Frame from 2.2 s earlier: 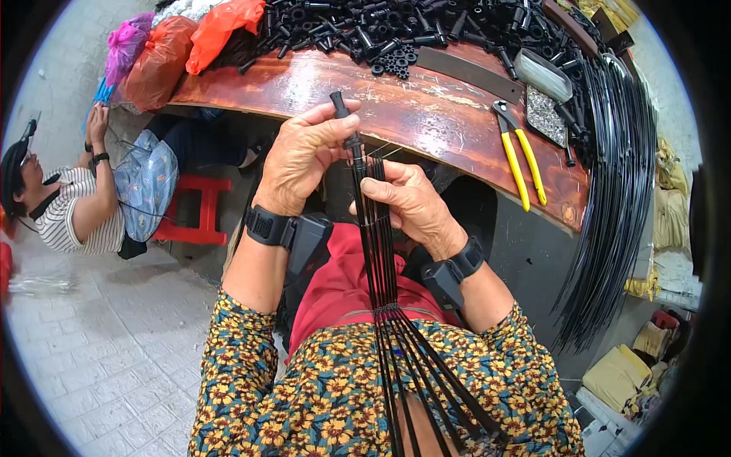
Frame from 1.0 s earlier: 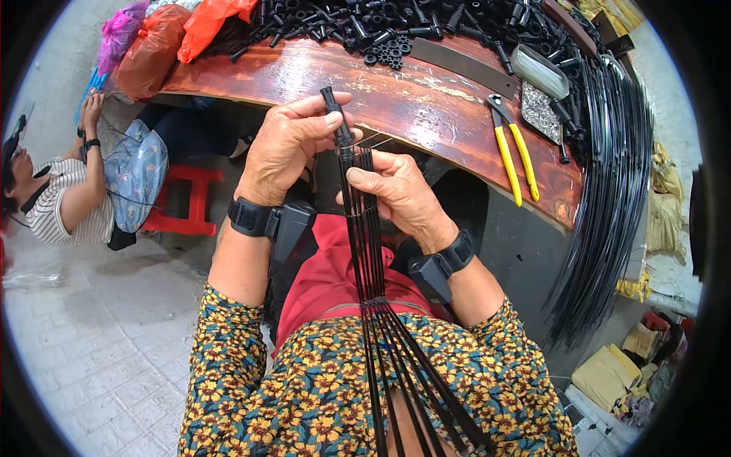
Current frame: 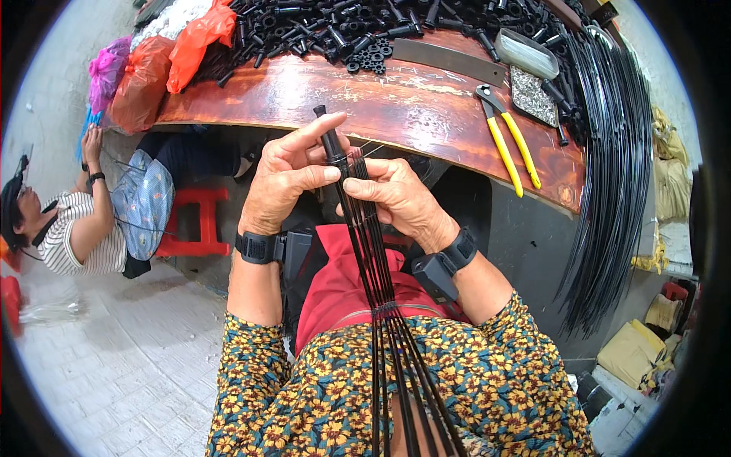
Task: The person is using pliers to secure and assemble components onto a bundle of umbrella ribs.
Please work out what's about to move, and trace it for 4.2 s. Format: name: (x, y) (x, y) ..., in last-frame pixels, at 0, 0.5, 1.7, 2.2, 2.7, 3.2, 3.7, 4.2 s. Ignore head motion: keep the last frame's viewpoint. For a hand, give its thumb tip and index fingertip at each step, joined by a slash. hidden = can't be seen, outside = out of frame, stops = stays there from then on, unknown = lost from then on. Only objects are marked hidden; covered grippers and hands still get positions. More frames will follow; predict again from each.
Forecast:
bundle of black umbrella ribs: (369, 254) (371, 250) (370, 247) (373, 244) (364, 204) (324, 217) (324, 207) (318, 210)
left hand: (338, 174)/(340, 116) (343, 174)/(341, 119) (323, 190)/(302, 115) (269, 167)/(264, 124) (323, 163)/(308, 144) (318, 152)/(307, 143) (301, 151)/(299, 146) (290, 155)/(288, 145)
right hand: (347, 183)/(339, 181) (346, 185)/(337, 182) (343, 194)/(332, 186) (346, 188)/(336, 185) (346, 165)/(335, 149) (317, 188)/(306, 155) (315, 191)/(337, 196) (324, 184)/(337, 201)

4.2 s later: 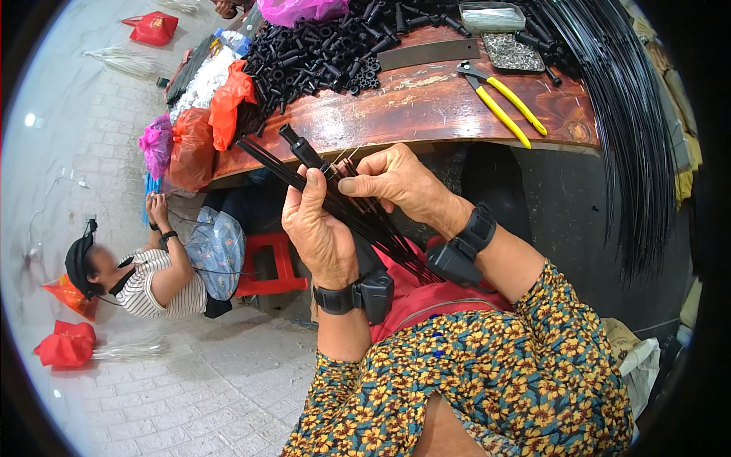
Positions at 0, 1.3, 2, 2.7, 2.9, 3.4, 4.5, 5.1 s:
bundle of black umbrella ribs: (345, 208) (333, 236) (328, 228) (330, 226) (329, 225) (326, 227) (322, 223) (332, 225)
left hand: (310, 171)/(310, 165) (285, 201)/(295, 191) (286, 186)/(291, 191) (283, 194)/(291, 179) (283, 194)/(293, 180) (290, 185)/(298, 181) (282, 186)/(298, 186) (298, 183)/(305, 180)
right hand: (342, 185)/(360, 198) (321, 206)/(340, 218) (311, 200)/(343, 214) (316, 202)/(335, 213) (316, 202)/(333, 213) (316, 205)/(332, 216) (311, 195)/(331, 184) (318, 199)/(337, 190)

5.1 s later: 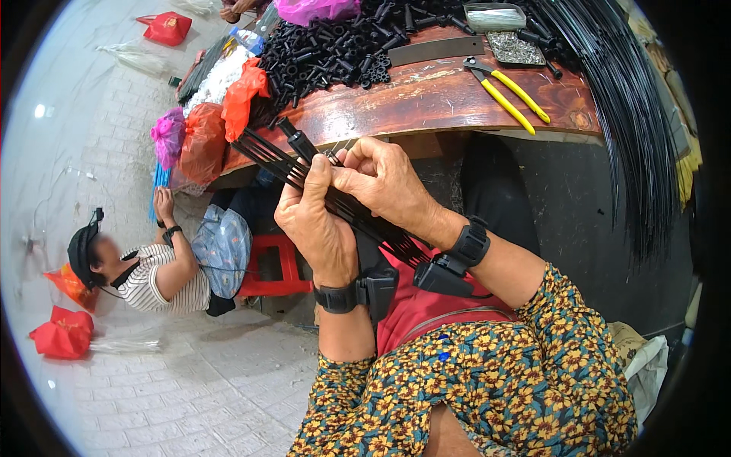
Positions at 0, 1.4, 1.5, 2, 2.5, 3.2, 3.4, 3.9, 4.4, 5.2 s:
bundle of black umbrella ribs: (343, 205) (335, 208) (335, 203) (335, 190) (323, 198) (325, 198) (325, 196) (327, 196) (331, 195) (337, 189)
left hand: (311, 159)/(319, 158) (288, 173)/(308, 160) (288, 167)/(310, 154) (281, 157)/(305, 147) (276, 164)/(297, 151) (276, 165)/(302, 147) (274, 170)/(302, 151) (276, 170)/(309, 153) (279, 165)/(316, 149) (296, 170)/(329, 139)
right hand: (330, 178)/(348, 173) (326, 182)/(349, 197) (325, 180)/(348, 194) (318, 169)/(339, 183) (309, 182)/(334, 192) (309, 179)/(314, 173) (307, 187)/(314, 175) (315, 186)/(340, 187) (324, 182)/(334, 161) (338, 182)/(338, 163)

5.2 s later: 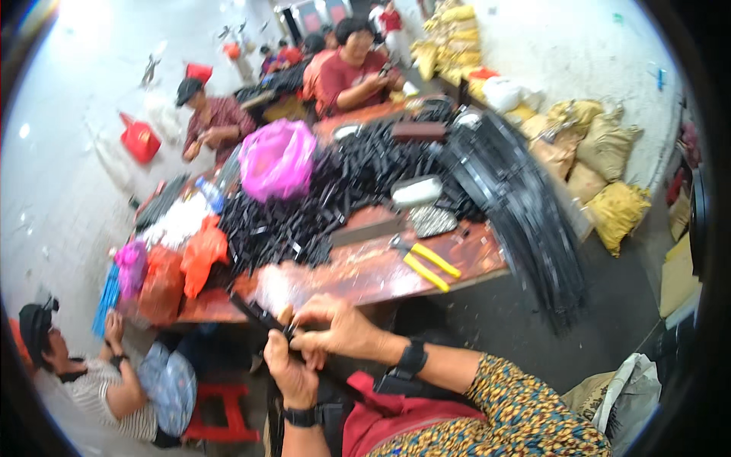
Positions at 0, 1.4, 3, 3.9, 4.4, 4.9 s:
bundle of black umbrella ribs: (299, 348) (313, 357) (306, 364) (305, 356) (316, 359) (322, 357)
yellow-handled pliers: (423, 259) (423, 259) (424, 254) (343, 327) (383, 348) (390, 355)
left hand: (267, 333)/(290, 309) (275, 337)/(302, 314) (242, 339)/(291, 328) (258, 332)/(310, 315) (319, 346)/(329, 322) (344, 356)/(336, 326)
right hand: (300, 343)/(298, 328) (309, 334)/(314, 346) (431, 257)/(423, 263) (373, 327)/(347, 300) (410, 380)/(383, 378) (400, 382)/(402, 388)

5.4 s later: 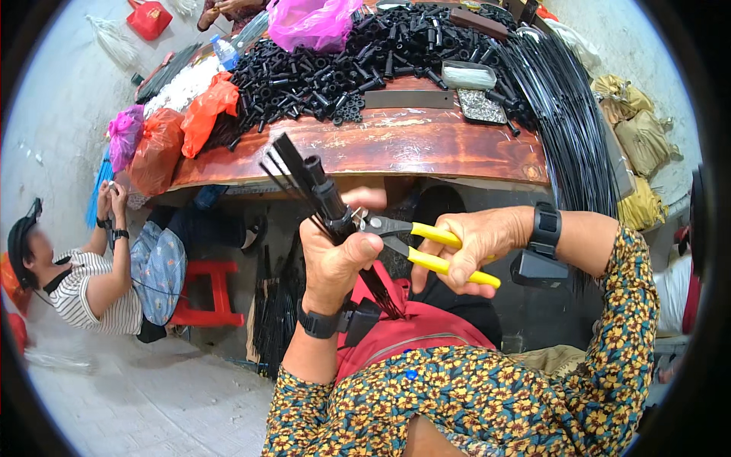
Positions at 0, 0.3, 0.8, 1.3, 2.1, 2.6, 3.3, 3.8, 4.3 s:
bundle of black umbrella ribs: (340, 231) (334, 229) (331, 230) (324, 226) (325, 227) (301, 241) (299, 240) (288, 245) (290, 240)
yellow-handled pliers: (427, 244) (411, 204) (409, 228) (391, 208) (386, 192) (356, 207) (326, 214) (319, 217) (319, 217)
left hand: (380, 241)/(374, 190) (374, 229)/(363, 196) (270, 211)/(366, 199) (265, 198)/(359, 194) (266, 195)/(354, 184) (229, 217)/(306, 174) (241, 215)/(310, 191) (231, 221)/(295, 192) (235, 221)/(302, 194)
right hand: (450, 286)/(430, 290) (436, 224)/(431, 185) (450, 274)/(420, 250) (435, 223)/(407, 178) (429, 187)/(428, 172) (392, 214)/(380, 192) (393, 209)/(351, 169) (382, 219)/(343, 174) (387, 214)/(343, 173)

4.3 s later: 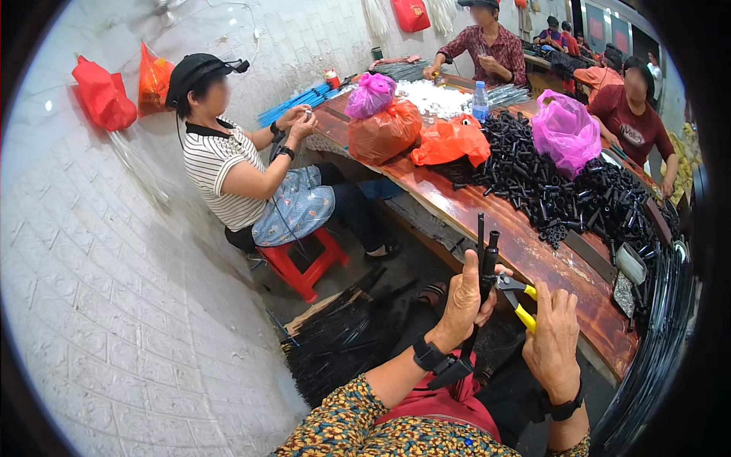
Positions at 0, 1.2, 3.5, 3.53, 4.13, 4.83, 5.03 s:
bundle of black umbrella ribs: (482, 297) (478, 298) (509, 311) (511, 311) (519, 313) (503, 308) (502, 307)
yellow-handled pliers: (524, 300) (517, 301) (540, 344) (546, 337) (536, 348) (535, 328) (534, 326)
left hand: (466, 254)/(508, 273) (457, 247)/(508, 276) (529, 324)/(531, 307) (532, 323)/(533, 304) (533, 324)/(539, 311) (488, 268)/(531, 297) (488, 267)/(530, 296)
right hand: (541, 329)/(545, 283) (535, 324)/(542, 284) (545, 380)/(544, 355) (551, 372)/(557, 346) (545, 379)/(556, 357) (546, 351)/(562, 311) (543, 349)/(559, 309)

